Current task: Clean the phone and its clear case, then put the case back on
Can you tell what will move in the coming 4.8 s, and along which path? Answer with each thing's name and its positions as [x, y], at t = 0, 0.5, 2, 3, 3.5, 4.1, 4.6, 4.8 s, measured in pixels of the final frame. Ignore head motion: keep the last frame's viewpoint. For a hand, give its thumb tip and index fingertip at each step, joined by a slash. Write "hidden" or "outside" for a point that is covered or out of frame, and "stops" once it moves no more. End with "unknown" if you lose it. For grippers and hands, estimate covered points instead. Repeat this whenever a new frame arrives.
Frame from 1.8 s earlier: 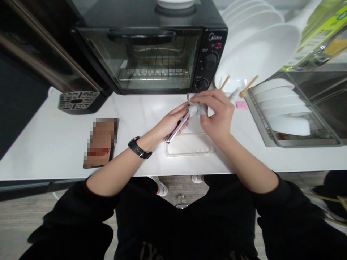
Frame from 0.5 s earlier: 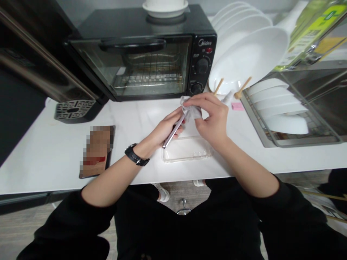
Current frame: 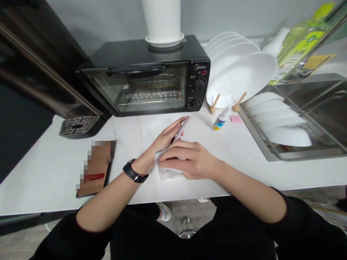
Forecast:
lilac smartphone: [178, 134] [172, 144] [179, 131] [177, 137] [180, 133] [177, 138] [180, 133] [180, 133]
white cleaning wipe: [168, 164] [183, 133] [208, 113] [191, 136] [186, 144] [191, 137] [181, 151] [178, 154]
left hand: [183, 125]/[190, 118] [185, 129]/[188, 125] [183, 133]/[188, 125] [180, 138]/[188, 132] [182, 141]/[187, 133] [180, 140]/[185, 135] [187, 143]/[186, 135] [188, 140]/[186, 134]
right hand: [172, 159]/[161, 166] [189, 134]/[173, 133] [206, 116]/[202, 111] [194, 133]/[181, 133] [187, 142]/[176, 142] [193, 135]/[181, 134] [185, 150]/[172, 153] [181, 156]/[169, 158]

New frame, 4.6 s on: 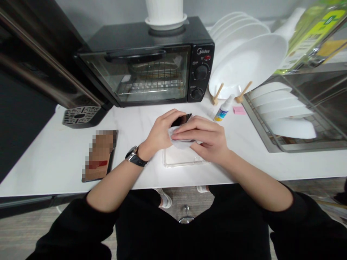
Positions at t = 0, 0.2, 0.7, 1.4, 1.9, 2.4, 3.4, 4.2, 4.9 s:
white cleaning wipe: [181, 138] [178, 141] [195, 117] [181, 133] [194, 118] [179, 138] [180, 138] [183, 131] [193, 119]
left hand: [187, 133]/[187, 124] [188, 130]/[186, 124] [181, 129]/[186, 123] [187, 131]/[186, 122] [181, 128]/[185, 123] [188, 133]/[185, 123] [189, 133]/[186, 123] [183, 131]/[184, 123] [181, 128]/[183, 124]
right hand: [185, 138]/[171, 140] [180, 144]/[168, 144] [195, 116]/[186, 113] [185, 134]/[173, 136] [192, 118]/[186, 115] [183, 139]/[171, 141] [180, 139]/[170, 141] [186, 131]/[176, 131] [192, 119]/[184, 116]

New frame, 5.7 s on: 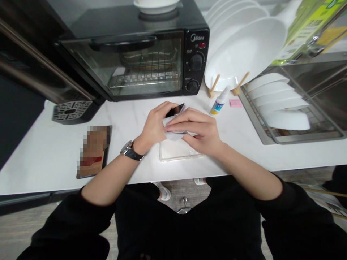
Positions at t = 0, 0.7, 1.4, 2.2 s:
lilac smartphone: [175, 113] [174, 114] [169, 125] [169, 128]
white cleaning wipe: [174, 130] [174, 132] [184, 120] [185, 125]
left hand: [183, 127]/[181, 115] [182, 125]/[180, 116] [180, 125]/[181, 118] [183, 135]/[184, 114]
right hand: [179, 129]/[165, 131] [177, 132]/[165, 135] [188, 120]/[174, 119] [188, 125]/[172, 125]

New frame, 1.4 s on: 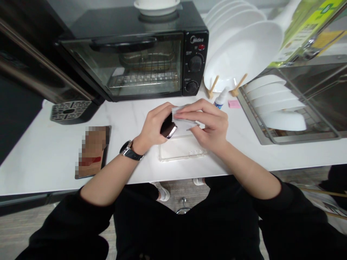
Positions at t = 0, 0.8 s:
left hand: [179, 126]/[180, 118] [183, 135]/[183, 115]

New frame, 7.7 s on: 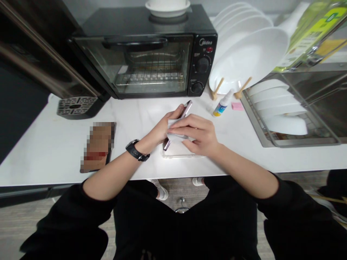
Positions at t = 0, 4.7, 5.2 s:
white cleaning wipe: [177, 131] [169, 143] [181, 123]
right hand: [179, 135]/[169, 134] [172, 146]/[160, 144] [184, 125]/[172, 124]

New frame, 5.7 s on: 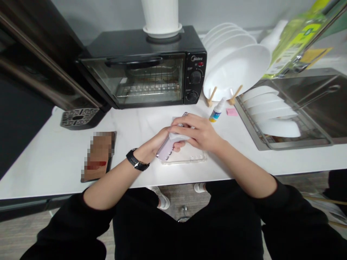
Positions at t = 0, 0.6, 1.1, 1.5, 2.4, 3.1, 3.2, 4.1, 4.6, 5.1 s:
lilac smartphone: [170, 140] [178, 128] [169, 114] [179, 121] [176, 120] stops
white cleaning wipe: [178, 135] [191, 119] [194, 119] [199, 111] [188, 119] [192, 117] [189, 119] [190, 119] [181, 133] [185, 126]
left hand: [187, 128]/[184, 132] [178, 104]/[186, 125] [184, 121]/[182, 115] [179, 121]/[188, 108] [171, 127]/[182, 113] [173, 127]/[184, 116] [171, 128]/[183, 116] [173, 125]/[183, 115] [178, 125]/[181, 115] [173, 126]/[181, 115]
right hand: [177, 139]/[167, 132] [181, 122]/[179, 116] [186, 118]/[182, 119] [202, 108]/[192, 98] [184, 122]/[182, 112] [188, 119]/[186, 109] [186, 122]/[183, 112] [186, 119]/[184, 109] [179, 135]/[173, 129] [182, 127]/[179, 118]

